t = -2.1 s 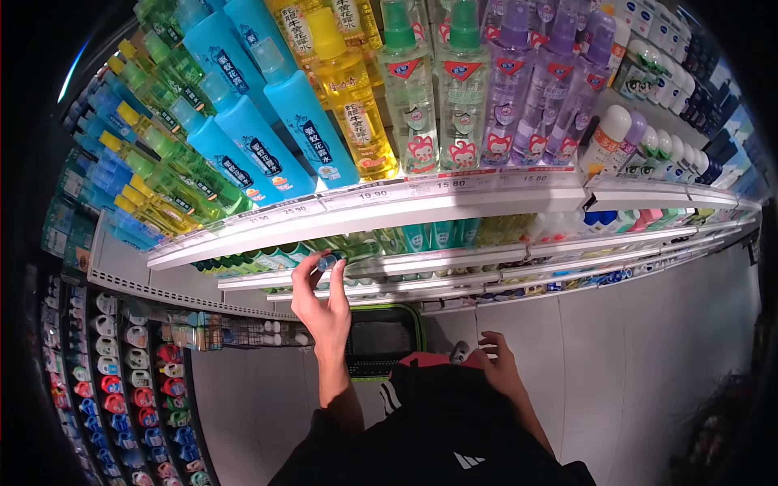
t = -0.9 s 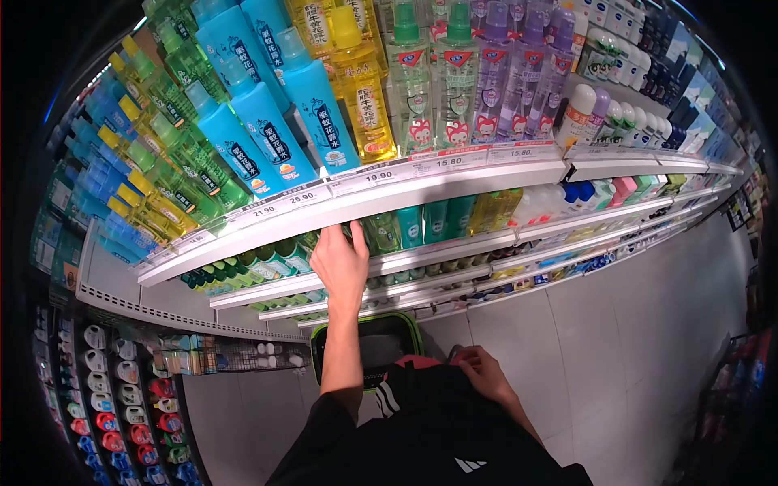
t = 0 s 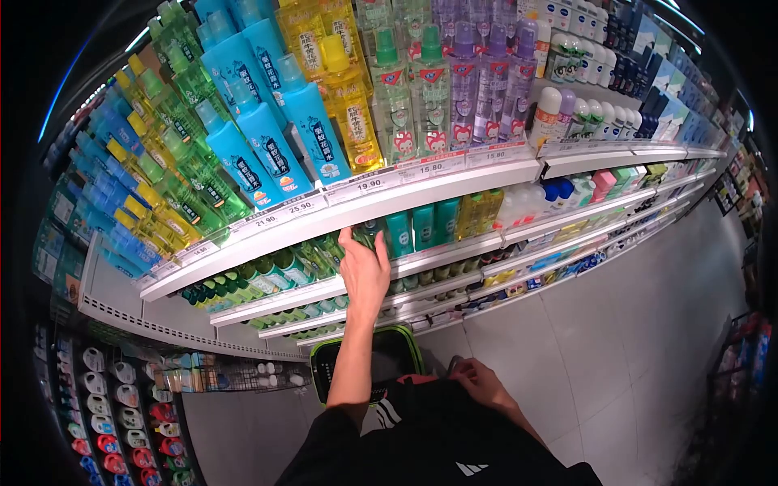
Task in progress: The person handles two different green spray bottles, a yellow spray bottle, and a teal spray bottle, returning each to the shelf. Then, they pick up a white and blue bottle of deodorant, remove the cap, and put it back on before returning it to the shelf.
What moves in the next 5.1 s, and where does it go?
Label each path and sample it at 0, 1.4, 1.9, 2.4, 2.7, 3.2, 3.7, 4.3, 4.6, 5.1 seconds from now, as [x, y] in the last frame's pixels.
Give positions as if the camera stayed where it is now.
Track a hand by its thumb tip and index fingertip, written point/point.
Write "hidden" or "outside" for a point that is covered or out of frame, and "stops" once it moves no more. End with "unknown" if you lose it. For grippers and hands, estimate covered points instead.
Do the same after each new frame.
clear green spray bottle: [371, 237] [455, 379] [450, 371] [441, 368] [434, 365] [445, 366] [454, 369] [452, 371] [447, 368] [448, 354]
left hand: [379, 235]/[350, 222] [448, 343]/[460, 330] [441, 330]/[459, 335] [425, 323]/[444, 328] [413, 322]/[434, 323] [426, 320]/[446, 325] [435, 324]/[450, 321] [422, 321]/[439, 317] [414, 319]/[427, 315] [415, 304]/[423, 299]
right hand: [460, 377]/[461, 365] [472, 363]/[425, 367] [480, 361]/[454, 328] [463, 352]/[444, 324] [457, 347]/[424, 331] [461, 345]/[440, 322] [472, 349]/[445, 397] [472, 353]/[442, 396] [467, 349]/[437, 393] [467, 332]/[437, 377]

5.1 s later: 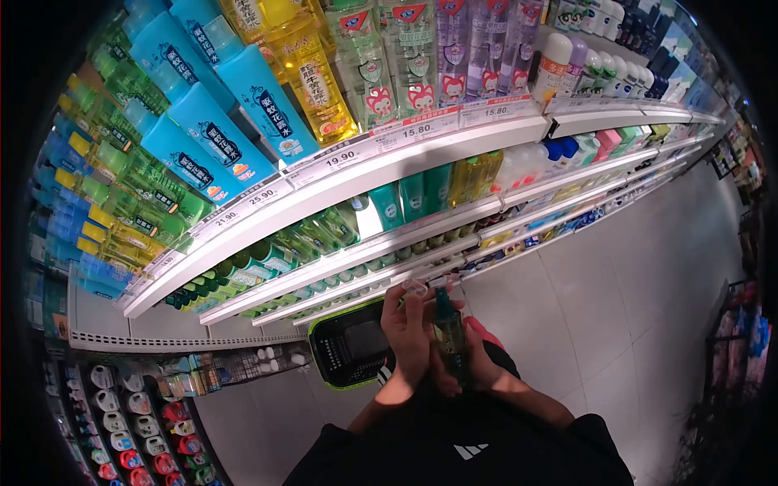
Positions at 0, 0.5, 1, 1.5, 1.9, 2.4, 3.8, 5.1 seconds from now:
clear green spray bottle: [450, 340] [446, 328] [442, 342] [449, 345] [417, 331] [348, 241] [362, 220] hidden
left hand: [409, 294]/[418, 285] [427, 279]/[438, 276] [425, 286]/[453, 305] [437, 300]/[446, 289] [401, 312]/[382, 273] [343, 252]/[319, 240] [363, 205]/[342, 200] [399, 218]/[389, 181]
right hand: [470, 318]/[440, 369] [465, 309]/[436, 359] [462, 323]/[443, 382] [459, 329]/[437, 371] [445, 335]/[429, 319] [468, 328]/[463, 319] [454, 319]/[454, 313] [452, 336]/[455, 329]

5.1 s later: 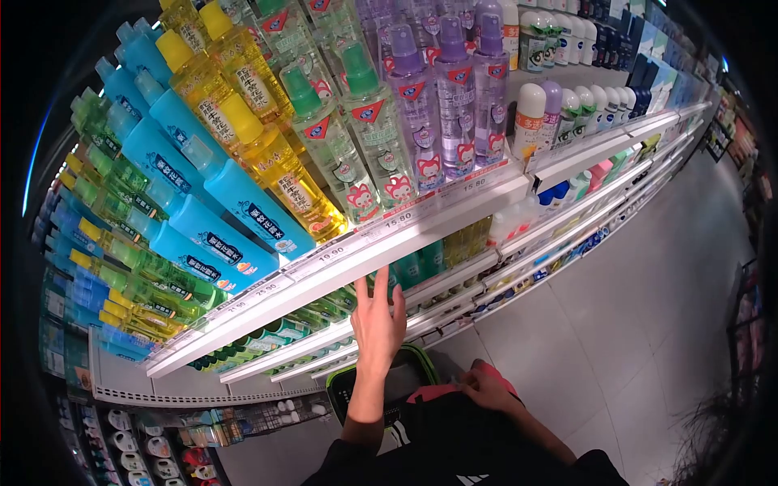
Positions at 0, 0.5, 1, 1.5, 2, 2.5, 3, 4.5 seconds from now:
teal spray bottle: [391, 273] [386, 278] [402, 335] [476, 415] [472, 419] [494, 391] [529, 361] [546, 354]
left hand: [396, 291]/[382, 259] [384, 310]/[394, 279] [388, 352]/[400, 341] [464, 411]/[479, 398] [466, 390]/[489, 371] [488, 342]/[501, 348] [509, 310]/[530, 325] [524, 295]/[542, 310]
right hand: [461, 387]/[464, 379] [466, 396]/[468, 386] [466, 390]/[476, 361] [483, 408]/[451, 419] [484, 401]/[451, 422] [498, 371]/[478, 368] [534, 337]/[521, 381] [539, 340]/[542, 380]

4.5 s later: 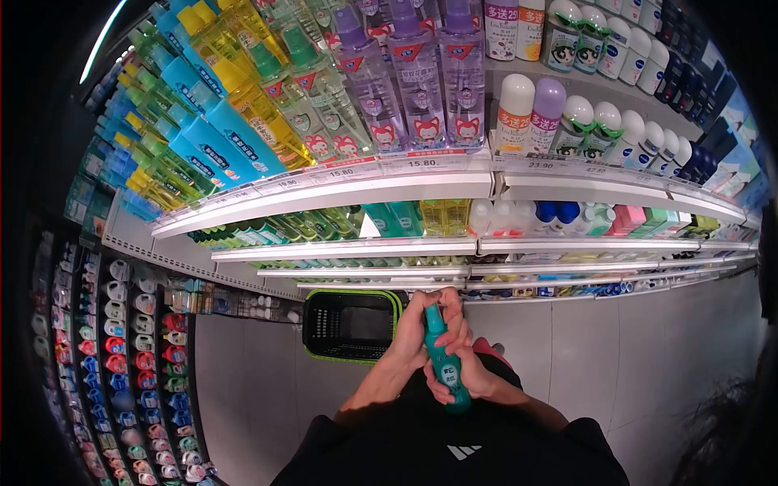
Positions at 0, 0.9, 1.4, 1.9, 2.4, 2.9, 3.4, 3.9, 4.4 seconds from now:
teal spray bottle: [445, 361] [325, 255] [343, 231] [357, 225] stops
left hand: [436, 291]/[448, 316] [294, 255]/[277, 242] [324, 235]/[310, 226] [343, 216]/[331, 200] [347, 209]/[341, 194] [352, 225]/[337, 201] [377, 236]/[378, 201] [379, 229]/[384, 208] [366, 238]/[368, 217]
right hand: [447, 344]/[430, 382] [414, 335]/[435, 304] [438, 347]/[453, 323] [449, 351]/[460, 331] [450, 355]/[458, 337] [450, 360]/[457, 346] [488, 362]/[491, 360] [502, 369]/[502, 371] [502, 367]/[503, 369]

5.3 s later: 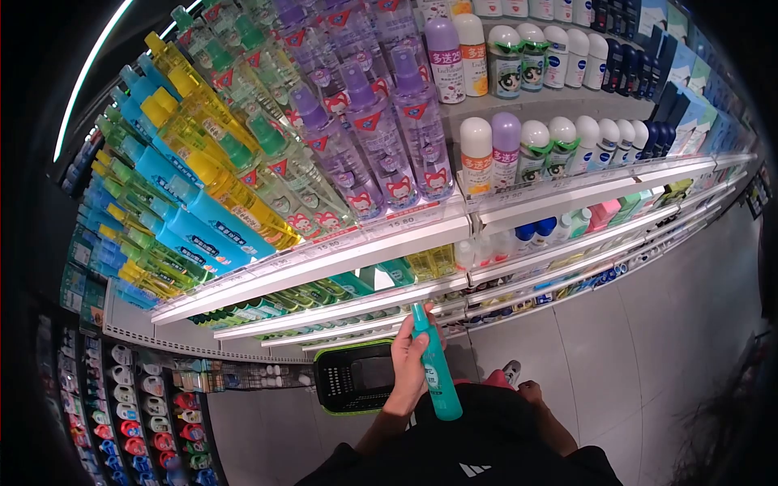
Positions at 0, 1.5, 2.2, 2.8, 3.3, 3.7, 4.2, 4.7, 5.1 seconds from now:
teal spray bottle: [435, 367] [466, 376] [497, 370] [456, 371] [359, 305] [363, 285] [370, 279] stops
left hand: [428, 335]/[428, 306] [447, 322]/[478, 325] [486, 313]/[502, 299] [460, 335]/[439, 325] [356, 316]/[342, 301] [356, 296]/[346, 281] [369, 276]/[355, 264] [368, 265]/[353, 266] [377, 287]/[360, 274]
right hand: [520, 384]/[521, 385] [521, 381]/[522, 383] [533, 380]/[532, 383] [530, 372]/[531, 374] [522, 375]/[523, 376] [519, 380]/[520, 381] stops

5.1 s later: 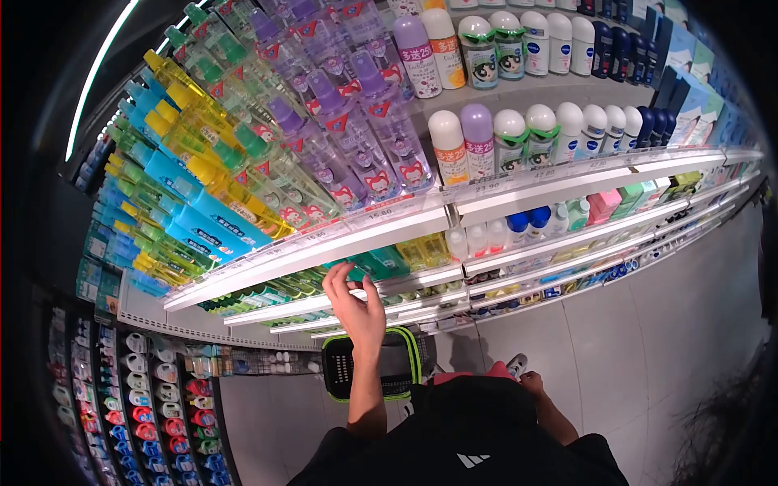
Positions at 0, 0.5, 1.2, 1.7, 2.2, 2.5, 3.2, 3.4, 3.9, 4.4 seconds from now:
teal spray bottle: [389, 261] [388, 262] [382, 266] [434, 357] [457, 371] [468, 370] [537, 371] [554, 369] [590, 364] [599, 361]
left hand: [365, 276]/[349, 263] [391, 263]/[374, 254] [379, 282]/[369, 272] [412, 323]/[415, 320] [450, 325]/[459, 331] [465, 321]/[485, 335] [551, 367]/[548, 376] [570, 363]/[564, 372] [604, 359]/[598, 367] [613, 361]/[608, 364]
right hand: [521, 375]/[522, 376] [524, 376]/[525, 378] [525, 377]/[525, 379] [479, 341]/[468, 345] [460, 333]/[457, 320] [479, 327]/[473, 323] [584, 323]/[564, 330] [603, 315]/[581, 323] [635, 310]/[609, 317] [638, 313]/[618, 312]

